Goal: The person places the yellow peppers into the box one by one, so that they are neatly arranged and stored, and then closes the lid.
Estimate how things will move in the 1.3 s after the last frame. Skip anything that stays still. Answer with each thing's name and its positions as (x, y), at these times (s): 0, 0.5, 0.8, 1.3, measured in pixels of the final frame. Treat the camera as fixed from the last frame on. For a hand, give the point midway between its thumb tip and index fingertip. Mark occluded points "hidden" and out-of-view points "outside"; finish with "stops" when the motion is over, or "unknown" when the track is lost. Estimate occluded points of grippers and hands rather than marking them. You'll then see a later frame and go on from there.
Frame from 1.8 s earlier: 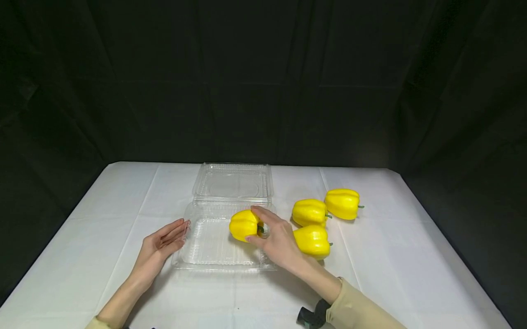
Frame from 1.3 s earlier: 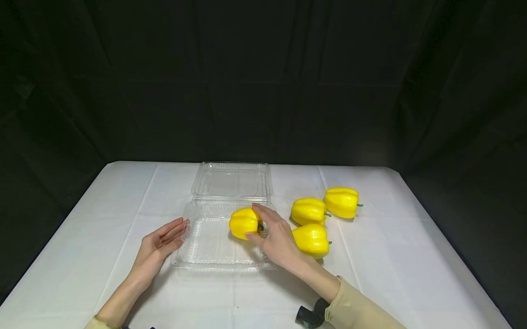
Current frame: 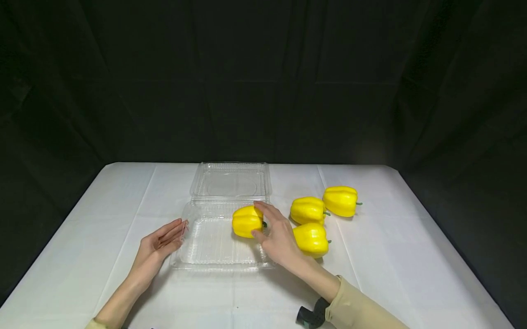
right hand: (263, 214) (265, 213) (267, 212) (273, 209)

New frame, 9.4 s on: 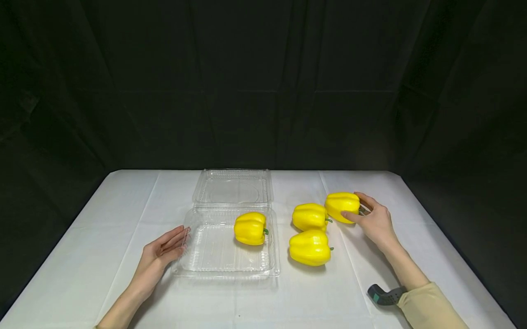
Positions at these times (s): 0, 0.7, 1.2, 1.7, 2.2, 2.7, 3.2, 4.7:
yellow bell pepper: (343, 207) (342, 208) (342, 207) (342, 206) (342, 204) (341, 200) (339, 199) (331, 197)

